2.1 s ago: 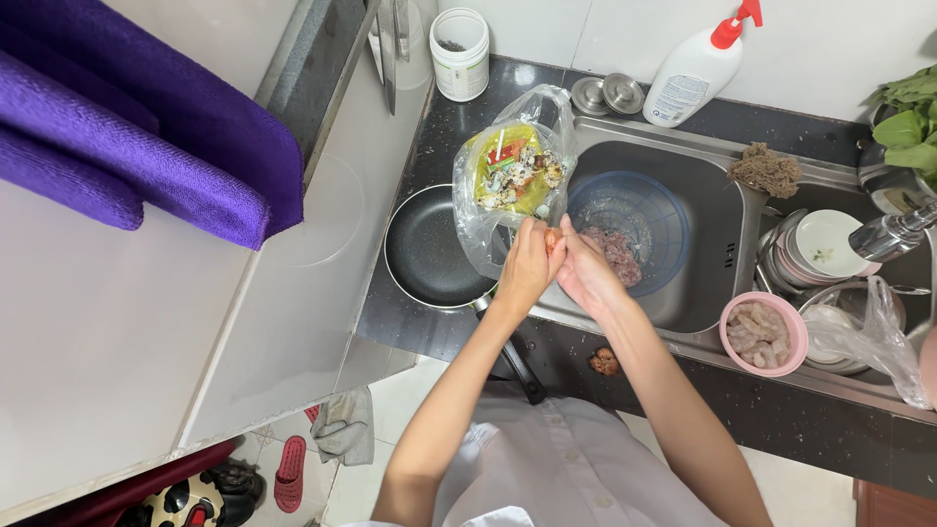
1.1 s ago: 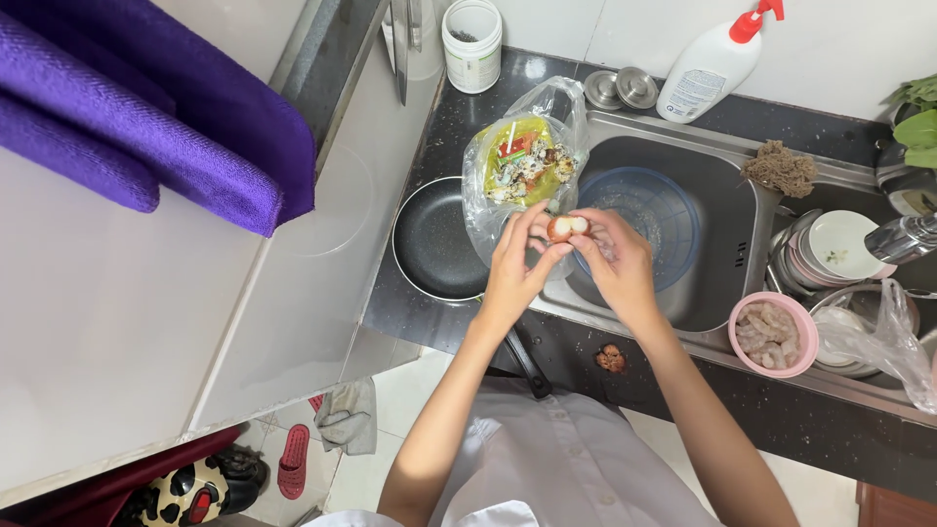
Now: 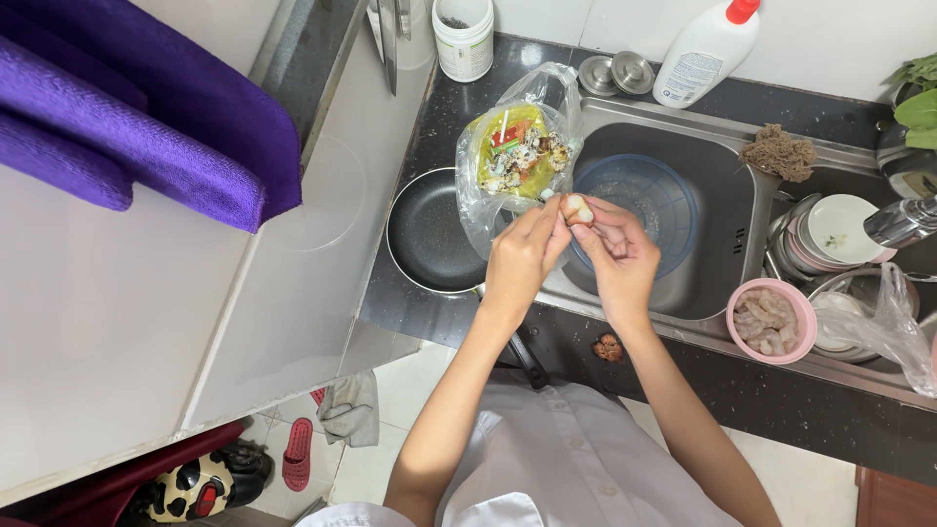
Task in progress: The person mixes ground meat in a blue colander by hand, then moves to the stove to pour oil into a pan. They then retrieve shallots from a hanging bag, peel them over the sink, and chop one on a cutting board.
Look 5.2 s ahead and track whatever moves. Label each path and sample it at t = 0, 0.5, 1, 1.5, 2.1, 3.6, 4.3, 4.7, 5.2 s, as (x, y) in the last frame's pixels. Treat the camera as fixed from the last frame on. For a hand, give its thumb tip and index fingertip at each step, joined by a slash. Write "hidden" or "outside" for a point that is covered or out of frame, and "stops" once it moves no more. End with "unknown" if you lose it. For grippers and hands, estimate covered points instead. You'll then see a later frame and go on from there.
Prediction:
small shallot: (577, 209) (574, 209) (572, 210) (576, 216) (579, 214) (573, 152) (586, 179) (601, 229) (591, 264)
left hand: (566, 224)/(558, 195) (568, 212)/(560, 195) (549, 206)/(547, 206) (552, 208)/(555, 211) (561, 228)/(561, 216) (506, 183)/(524, 152) (566, 194)/(559, 184) (595, 247)/(591, 209) (591, 283)/(587, 254)
right hand: (579, 230)/(588, 212) (587, 219)/(587, 209) (593, 214)/(575, 208) (597, 216)/(576, 200) (605, 209)/(582, 193) (564, 157)/(571, 144) (578, 202)/(590, 154) (601, 252)/(618, 216) (611, 272)/(620, 245)

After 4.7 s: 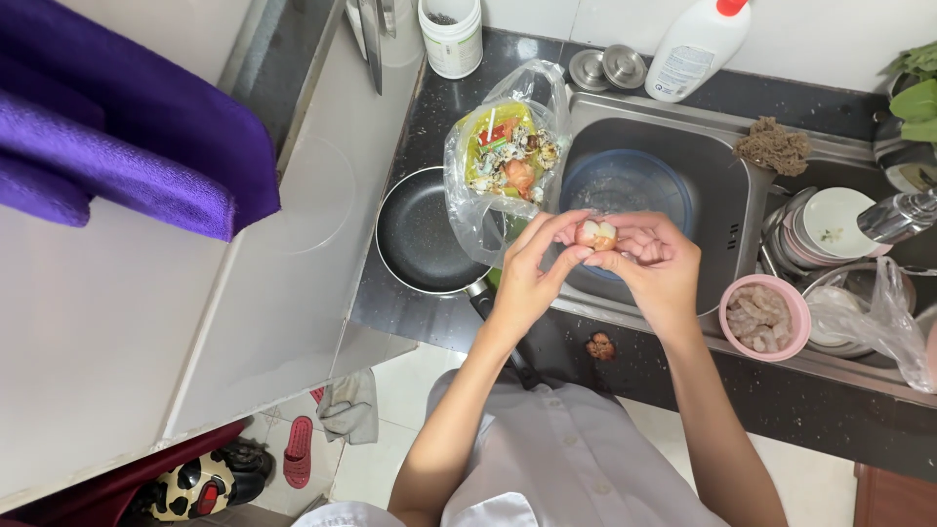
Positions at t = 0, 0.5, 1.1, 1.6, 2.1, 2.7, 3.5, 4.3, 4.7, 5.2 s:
small shallot: (596, 234) (586, 270) (599, 267) (612, 298) (649, 314) (684, 363) (786, 425) stops
round shallot bulb: hidden (610, 267) (664, 321) (659, 362) stops
left hand: (590, 251)/(586, 214) (585, 288)/(582, 259) (585, 266)/(611, 261) (607, 299)/(606, 289) (643, 312)/(648, 300) (656, 354)/(654, 344) outside outside outside outside
right hand: (596, 256)/(614, 219) (606, 277)/(615, 250) (652, 328)/(672, 312) (666, 319)/(672, 311) (651, 330)/(655, 314) (684, 369)/(687, 370) outside unknown

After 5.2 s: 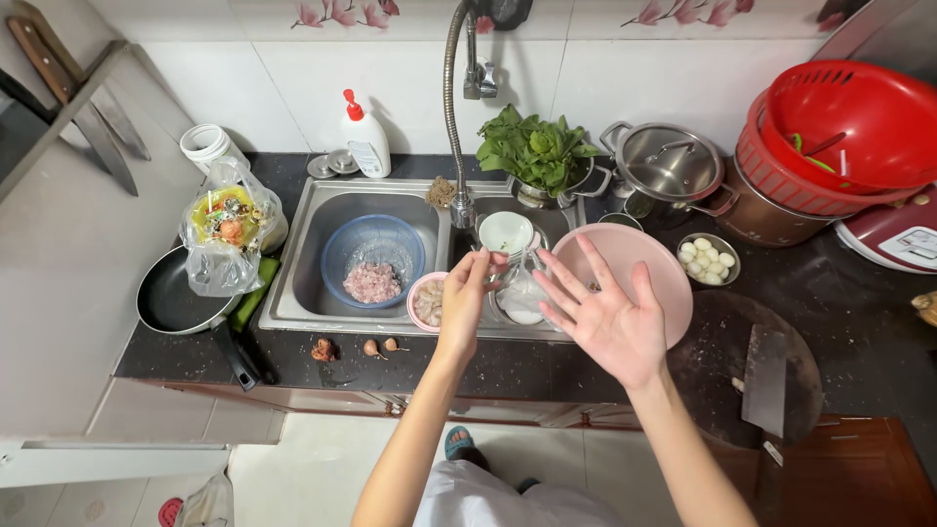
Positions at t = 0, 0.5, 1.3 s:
left hand: (485, 253)/(503, 260) (536, 273)/(515, 249) (498, 233)/(511, 230)
right hand: (645, 258)/(579, 235) (576, 235)/(505, 219) (572, 260)/(533, 249)

